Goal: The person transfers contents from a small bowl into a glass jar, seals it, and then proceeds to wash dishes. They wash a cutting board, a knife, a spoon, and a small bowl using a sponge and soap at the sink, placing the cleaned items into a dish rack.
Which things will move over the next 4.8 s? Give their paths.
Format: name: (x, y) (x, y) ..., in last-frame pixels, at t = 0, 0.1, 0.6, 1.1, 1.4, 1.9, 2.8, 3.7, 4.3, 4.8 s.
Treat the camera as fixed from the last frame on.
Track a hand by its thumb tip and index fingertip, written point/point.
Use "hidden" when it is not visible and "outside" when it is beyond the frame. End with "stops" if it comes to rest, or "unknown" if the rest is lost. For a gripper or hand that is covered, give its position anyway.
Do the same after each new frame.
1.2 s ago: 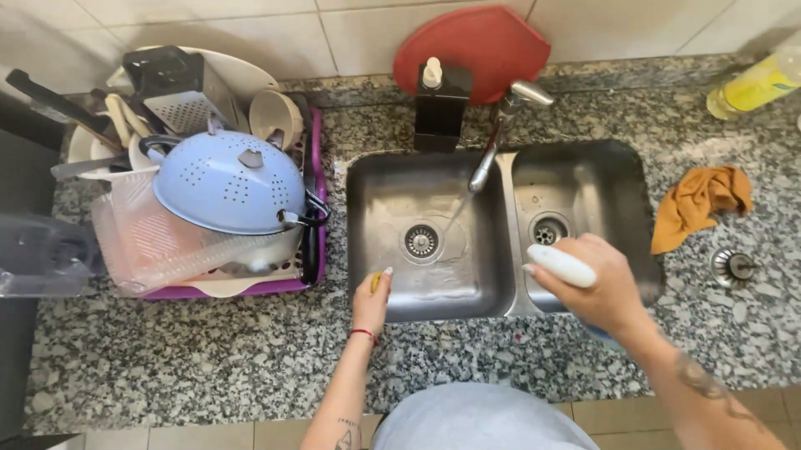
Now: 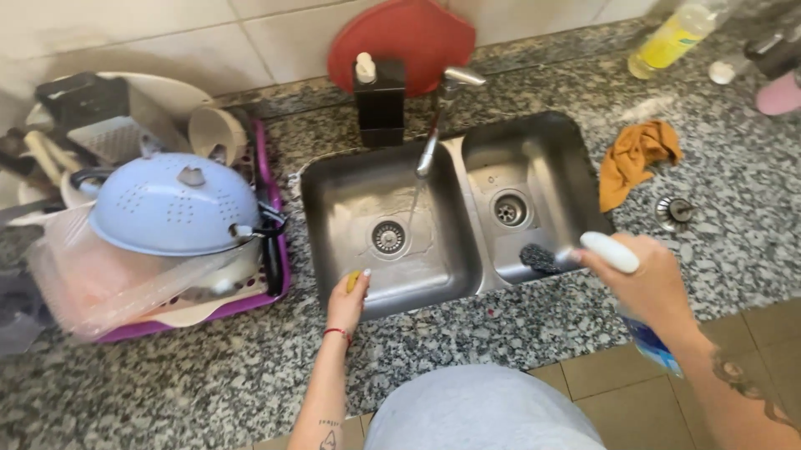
clear spray bottle with white trigger and blue label: (636, 312) (647, 302) (686, 352) (514, 294) (490, 316) (554, 295) (525, 36) (514, 52) stops
yellow sponge: (353, 281) (352, 282) (352, 281) (353, 280) (354, 280) (367, 276) (380, 198) (378, 118) stops
orange cloth: (635, 157) (635, 157) (635, 157) (635, 157) (635, 157) (635, 157) (635, 157) (635, 157) (635, 157) (577, 161)
left hand: (367, 272)/(366, 289) (367, 272)/(366, 289) (370, 271)/(369, 286) (369, 272)/(368, 285) (369, 273)/(370, 284) (387, 276)/(380, 277) (377, 197)/(381, 189) (381, 260)/(399, 245) (442, 311)/(448, 296) (414, 334)/(415, 321)
right hand: (575, 258)/(594, 261) (598, 241)/(622, 255) (634, 270)/(657, 296) (480, 300)/(498, 294) (458, 330)/(474, 314) (524, 295)/(542, 294) (520, 32)/outside (523, 254)/(515, 243) (602, 264)/(593, 254) (594, 164)/(592, 149)

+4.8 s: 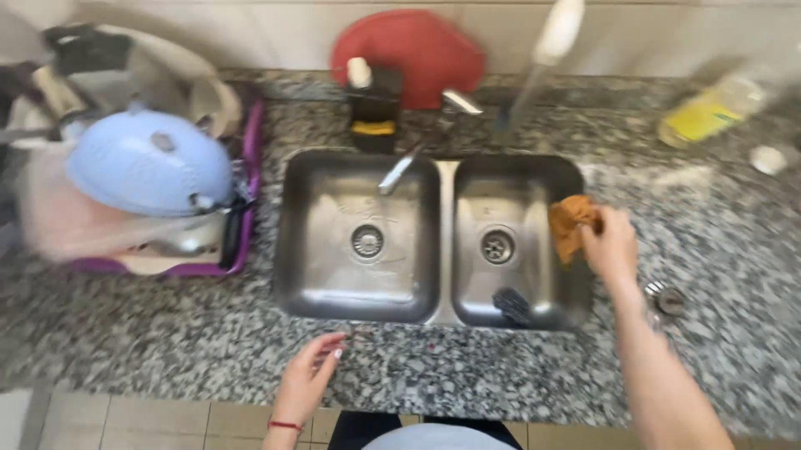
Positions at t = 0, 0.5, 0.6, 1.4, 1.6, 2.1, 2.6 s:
orange cloth: (572, 225) (399, 195) (393, 191) (345, 208) (319, 247) (392, 231) (388, 271)
left hand: (336, 357)/(344, 343) (205, 363)/(207, 356) (199, 362)/(203, 357) (213, 370)/(214, 372) (227, 345)/(227, 340) (364, 249)/(364, 234) (367, 236)/(362, 238)
right hand: (583, 234)/(586, 218) (377, 223)/(388, 202) (358, 213)/(372, 205) (317, 226)/(315, 216) (315, 284)/(307, 272) (404, 261)/(404, 247) (382, 292)/(391, 278)

